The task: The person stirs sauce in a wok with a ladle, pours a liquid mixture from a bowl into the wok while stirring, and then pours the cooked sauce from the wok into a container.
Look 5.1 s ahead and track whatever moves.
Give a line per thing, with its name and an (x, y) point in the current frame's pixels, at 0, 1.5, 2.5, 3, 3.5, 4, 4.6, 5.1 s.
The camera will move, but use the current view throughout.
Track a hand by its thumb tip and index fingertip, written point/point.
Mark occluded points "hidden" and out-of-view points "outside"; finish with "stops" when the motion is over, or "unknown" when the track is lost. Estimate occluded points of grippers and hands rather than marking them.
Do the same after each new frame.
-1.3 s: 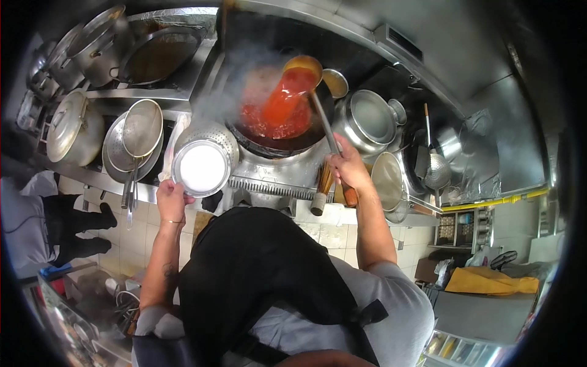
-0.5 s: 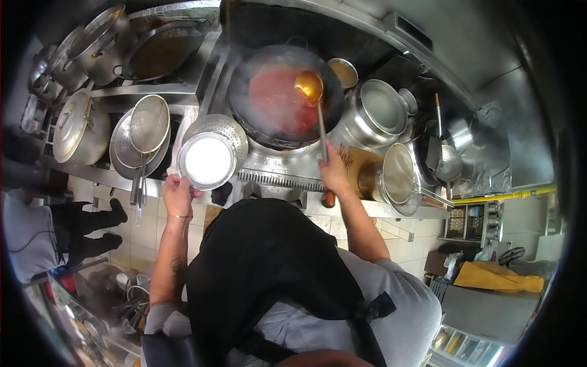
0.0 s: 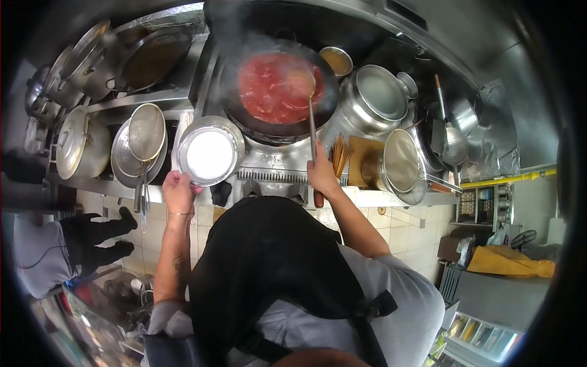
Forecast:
long-handled metal ladle: (311, 117) (330, 107) (326, 99) (296, 124) (320, 118) (311, 122) (319, 114) (316, 117)
steel bowl of white slurry: (208, 156) (212, 164) (212, 167) (212, 165) (224, 109) (245, 74) (251, 63) (240, 81)
left hand: (187, 170)/(186, 173) (192, 177)/(192, 180) (191, 180)/(190, 182) (192, 177)/(192, 181) (202, 121)/(202, 124) (226, 77)/(222, 79) (234, 65)/(228, 67) (220, 92)/(218, 94)
right hand: (313, 159)/(318, 136) (340, 162)/(346, 136) (330, 137)/(333, 116) (308, 155)/(309, 134) (326, 155)/(328, 132) (309, 157)/(317, 134) (314, 151)/(319, 131) (311, 156)/(318, 133)

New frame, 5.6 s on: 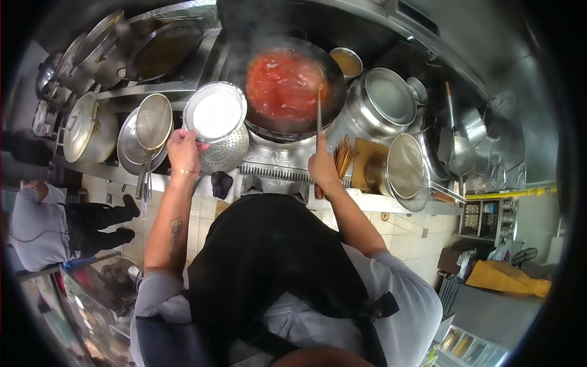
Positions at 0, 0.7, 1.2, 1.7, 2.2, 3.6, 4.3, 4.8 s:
long-handled metal ladle: (319, 115) (315, 109) (315, 109) (295, 115) (300, 122) (311, 119) (296, 119) (297, 124)
steel bowl of white slurry: (216, 112) (205, 126) (209, 126) (199, 136) (197, 141) (206, 144) (208, 148) (209, 151)
left hand: (192, 127)/(194, 131) (184, 144)/(184, 147) (188, 143)/(187, 146) (180, 152)/(180, 155) (179, 158)/(179, 161) (186, 160)/(186, 164) (188, 162)/(188, 166) (189, 165)/(189, 168)
right hand: (313, 153)/(321, 131) (287, 281)/(273, 285) (373, 199)/(368, 178) (313, 149)/(308, 138) (304, 150)/(309, 133) (307, 156)/(314, 141) (307, 140)/(306, 129) (307, 143)/(307, 133)

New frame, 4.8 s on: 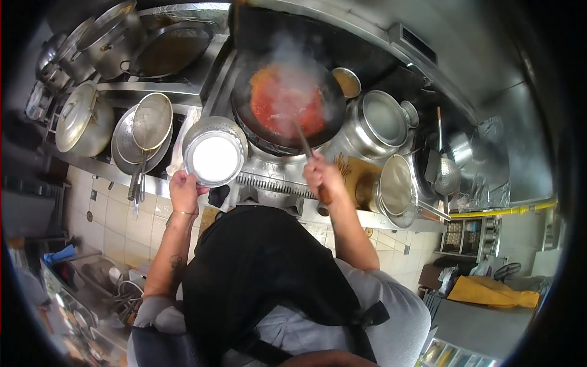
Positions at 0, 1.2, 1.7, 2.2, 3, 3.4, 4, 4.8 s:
long-handled metal ladle: (303, 139) (307, 133) (307, 133) (320, 126) (370, 78) (334, 110) (303, 133) (337, 107)
right hand: (310, 159)/(310, 149) (316, 149)/(314, 140) (314, 156)/(316, 140) (323, 160)/(328, 140) (376, 143)/(383, 113) (343, 146)/(346, 123) (317, 152)/(312, 140) (350, 145)/(355, 120)

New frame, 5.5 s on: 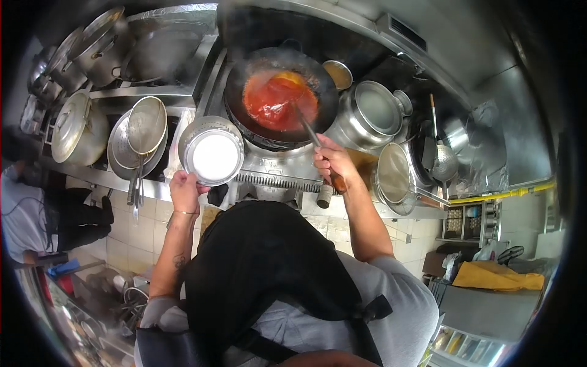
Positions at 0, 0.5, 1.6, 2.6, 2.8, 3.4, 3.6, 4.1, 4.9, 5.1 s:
long-handled metal ladle: (307, 126) (372, 72) (308, 118) (302, 137) (301, 127) (309, 128) (307, 126) (312, 122) (304, 121) (312, 128)
steel bowl of white slurry: (215, 157) (215, 159) (215, 160) (232, 103) (239, 91) (257, 76) (260, 73) (251, 77) (233, 132) (227, 135)
left hand: (193, 170)/(193, 173) (195, 170)/(194, 174) (195, 172)/(194, 176) (209, 112)/(208, 114) (217, 98)/(215, 101) (241, 77)/(235, 78) (244, 74)/(239, 75) (234, 84)/(232, 85) (211, 145)/(210, 148) (205, 149)/(204, 152)
right hand: (318, 147)/(317, 133) (380, 129)/(385, 97) (321, 152)/(320, 133) (313, 154)/(311, 141) (313, 146)/(311, 133) (307, 156)/(313, 139) (311, 152)/(314, 135) (309, 159)/(316, 139) (317, 136)/(310, 128) (309, 161)/(316, 141)

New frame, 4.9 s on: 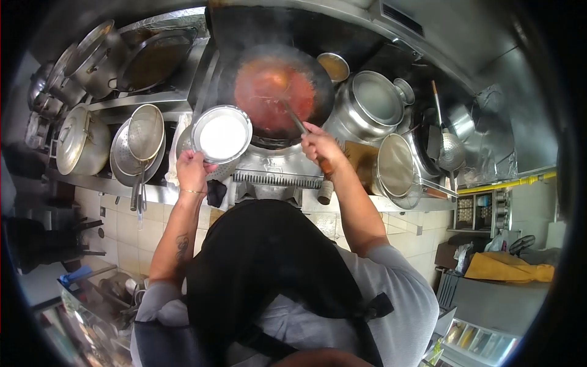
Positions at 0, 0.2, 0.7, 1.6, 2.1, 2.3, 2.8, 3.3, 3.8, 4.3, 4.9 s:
long-handled metal ladle: (294, 117) (304, 124) (302, 126) (309, 105) (307, 116) (312, 119) (316, 106) stops
steel bowl of white slurry: (222, 134) (215, 137) (211, 142) (217, 145) (238, 136) (251, 129) (306, 102) (361, 81) (381, 73) (389, 88) (386, 93)
swivel faucet spout: (405, 47) (405, 47) (405, 47) (405, 47) (405, 47) (405, 47) (405, 47) (414, 53) (413, 60) (413, 60) (417, 50)
left hand: (201, 149)/(200, 151) (194, 153)/(194, 156) (190, 157)/(189, 161) (196, 161)/(196, 164) (217, 152)/(215, 153) (229, 141)/(227, 142) (285, 107)/(283, 109) (347, 84)/(346, 85) (372, 76)/(370, 76) (377, 87)/(377, 87) (373, 94)/(372, 94)
right hand: (308, 131)/(301, 124) (303, 157)/(310, 136) (302, 156)/(308, 137) (316, 139)/(318, 117) (315, 140)/(315, 125) (320, 143)/(319, 133) (383, 99)/(386, 94) (413, 47)/(401, 48) (389, 68)/(394, 70) (381, 65)/(382, 70) (401, 37)/(400, 35)

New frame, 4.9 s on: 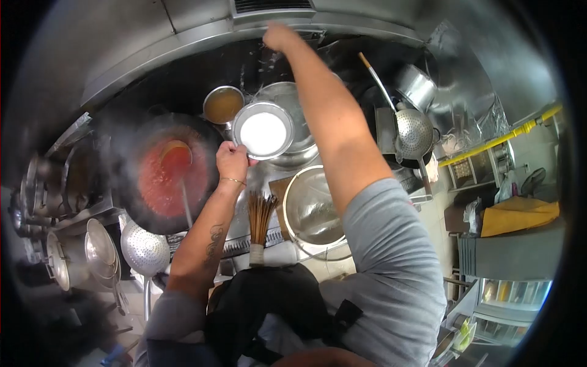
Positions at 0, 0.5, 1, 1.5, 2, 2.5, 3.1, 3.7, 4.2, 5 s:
steel bowl of white slurry: (262, 130) (222, 202) (272, 324) outside outside stops
left hand: (244, 143)/(241, 146) (199, 207)/(198, 209) (252, 320)/(250, 319) outside outside outside outside outside outside outside
right hand: (265, 32)/(267, 29) (252, 157)/(250, 153) (265, 353)/(266, 347) outside outside outside outside outside outside outside

